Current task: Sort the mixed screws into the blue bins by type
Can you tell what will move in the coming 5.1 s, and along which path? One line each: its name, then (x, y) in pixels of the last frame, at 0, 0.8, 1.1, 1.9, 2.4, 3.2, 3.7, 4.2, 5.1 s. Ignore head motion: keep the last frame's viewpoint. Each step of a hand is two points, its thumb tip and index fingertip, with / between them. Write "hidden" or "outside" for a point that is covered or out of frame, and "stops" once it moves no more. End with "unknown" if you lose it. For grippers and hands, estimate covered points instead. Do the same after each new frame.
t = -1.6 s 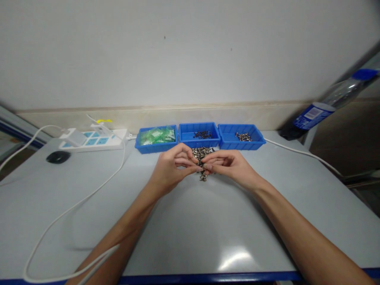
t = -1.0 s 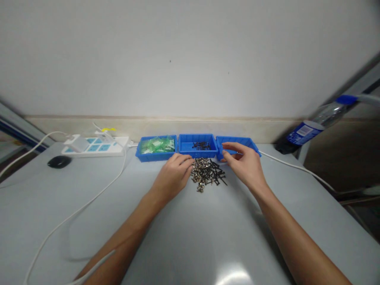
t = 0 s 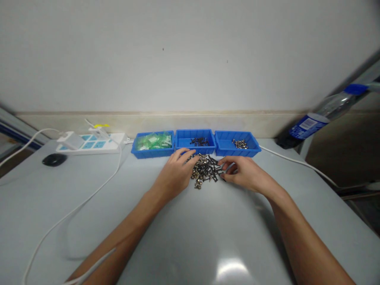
silver screw: hidden hidden (187, 172) (196, 172) hidden hidden hidden hidden hidden
silver screw: hidden hidden hidden hidden (186, 169) (191, 164) (200, 171) hidden hidden
left hand: (192, 165)/(200, 158) (189, 178)/(194, 177) (183, 174)/(187, 175) (194, 174)/(189, 165) (183, 171)/(190, 170) (192, 168)/(192, 161) (201, 172)/(191, 162) (173, 165)/(184, 161) (181, 171)/(185, 172)
right hand: (225, 175)/(218, 168) (210, 181)/(203, 178) (209, 176)/(202, 173) (200, 179)/(197, 173) (224, 150)/(227, 138) (209, 163)/(207, 157) (202, 174)/(201, 168) (226, 150)/(231, 142) (223, 150)/(224, 146)

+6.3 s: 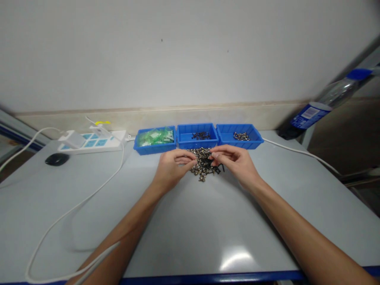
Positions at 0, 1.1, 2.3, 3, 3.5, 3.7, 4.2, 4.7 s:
black screw: hidden hidden hidden hidden hidden (225, 165) (217, 162) (214, 160)
left hand: (199, 162)/(196, 160) (196, 162)/(198, 162) (210, 162)/(216, 161) (207, 139)/(206, 138) (206, 155)/(212, 154) (203, 162)/(211, 159) (213, 166)/(215, 164) (212, 163)/(212, 160)
right hand: (211, 155)/(210, 152) (218, 148)/(219, 140) (225, 165)/(220, 157) (223, 155)/(222, 151) (228, 166)/(224, 166) (229, 168)/(224, 165) (222, 164)/(221, 158) (220, 164)/(219, 158)

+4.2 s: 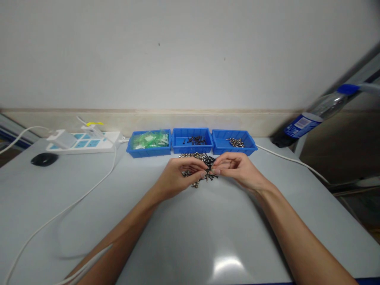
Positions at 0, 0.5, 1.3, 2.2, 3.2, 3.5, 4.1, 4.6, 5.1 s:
black screw: (210, 169) (208, 167) (197, 162) hidden hidden hidden hidden hidden hidden
black screw: hidden hidden hidden hidden (205, 186) (205, 186) (207, 175) (189, 144) hidden
left hand: (206, 173)/(208, 171) (205, 170)/(205, 166) (196, 164)/(199, 161) (196, 148)/(192, 146) (198, 162)/(201, 162) (200, 170)/(204, 172) (204, 175)/(206, 178) (190, 144)/(191, 144) (197, 164)/(202, 162)
right hand: (214, 172)/(214, 165) (212, 171)/(212, 164) (218, 177)/(216, 170) (216, 170)/(223, 169) (211, 180)/(208, 179) (216, 172)/(214, 168) (218, 177)/(214, 172) (215, 179)/(218, 176) (222, 179)/(217, 177)

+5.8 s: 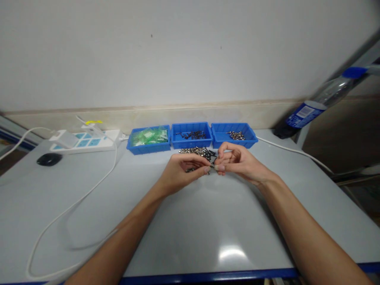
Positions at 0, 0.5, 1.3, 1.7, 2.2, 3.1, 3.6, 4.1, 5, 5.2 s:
black screw: hidden (215, 165) (208, 160) (200, 156) hidden hidden hidden hidden hidden hidden
black screw: hidden hidden hidden hidden hidden (214, 174) (214, 174) (216, 172) (209, 165) hidden
left hand: (211, 170)/(211, 167) (191, 144)/(191, 137) (206, 162)/(206, 156) (201, 155)/(199, 152) (194, 151)/(194, 148) (206, 161)/(204, 156) (194, 145)/(189, 135) (195, 152)/(196, 149) (209, 166)/(209, 163) (195, 149)/(195, 142)
right hand: (216, 169)/(220, 158) (220, 167)/(214, 164) (213, 163)/(214, 156) (213, 159)/(217, 153) (218, 166)/(215, 168) (212, 162)/(212, 155) (213, 172)/(214, 165) (218, 169)/(214, 166) (215, 165)/(213, 158) (212, 167)/(214, 159)

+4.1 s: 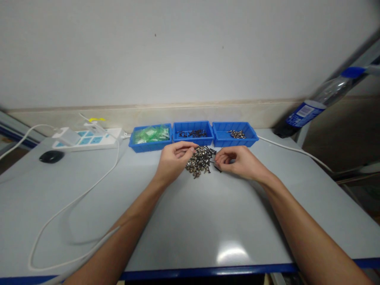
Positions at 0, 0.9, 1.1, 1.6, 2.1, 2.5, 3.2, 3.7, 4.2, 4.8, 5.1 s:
black screw: (217, 169) (212, 161) hidden hidden hidden hidden hidden hidden hidden hidden hidden
black screw: hidden hidden hidden hidden (214, 166) (215, 163) (210, 157) hidden hidden hidden hidden
black screw: hidden hidden hidden hidden hidden hidden (226, 169) (226, 169) (224, 170) (211, 158) (212, 159)
left hand: (197, 149)/(198, 147) (212, 162)/(211, 160) (198, 146)/(197, 140) (197, 150)/(199, 148) (199, 154)/(202, 152) (199, 155)/(203, 154) (211, 160)/(209, 154) (195, 145)/(191, 134) (201, 152)/(202, 150) (210, 159)/(210, 155) (212, 162)/(210, 158)
right hand: (220, 166)/(215, 164) (217, 162)/(215, 155) (214, 164)/(216, 157) (219, 168)/(214, 169) (216, 171)/(214, 167) (219, 167)/(215, 164) (211, 159)/(211, 156) (226, 172)/(222, 166) (227, 174)/(219, 170) (218, 163)/(217, 154) (217, 160)/(217, 152)

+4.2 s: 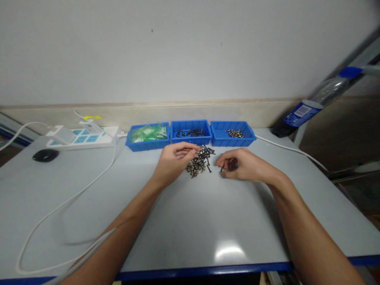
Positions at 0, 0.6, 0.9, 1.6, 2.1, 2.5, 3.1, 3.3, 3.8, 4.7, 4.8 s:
black screw: (221, 169) (208, 157) (209, 159) hidden hidden hidden hidden hidden hidden hidden hidden
black screw: (209, 169) (209, 169) (209, 169) (210, 166) (209, 162) (208, 160) hidden hidden hidden hidden hidden
left hand: (199, 152)/(199, 150) (207, 159)/(207, 155) (209, 162)/(207, 158) (194, 147)/(193, 140) (206, 163)/(207, 159) (207, 160)/(205, 156) (196, 151)/(197, 145) (196, 151)/(198, 148) (208, 162)/(208, 158) (193, 147)/(191, 138) (192, 148)/(191, 139)
right hand: (225, 174)/(217, 169) (216, 162)/(214, 154) (215, 160)/(214, 151) (216, 170)/(210, 168) (212, 167)/(214, 158) (211, 161)/(213, 154) (216, 162)/(208, 162) (216, 161)/(209, 158) (215, 157)/(215, 151) (215, 162)/(207, 159) (216, 161)/(208, 159)

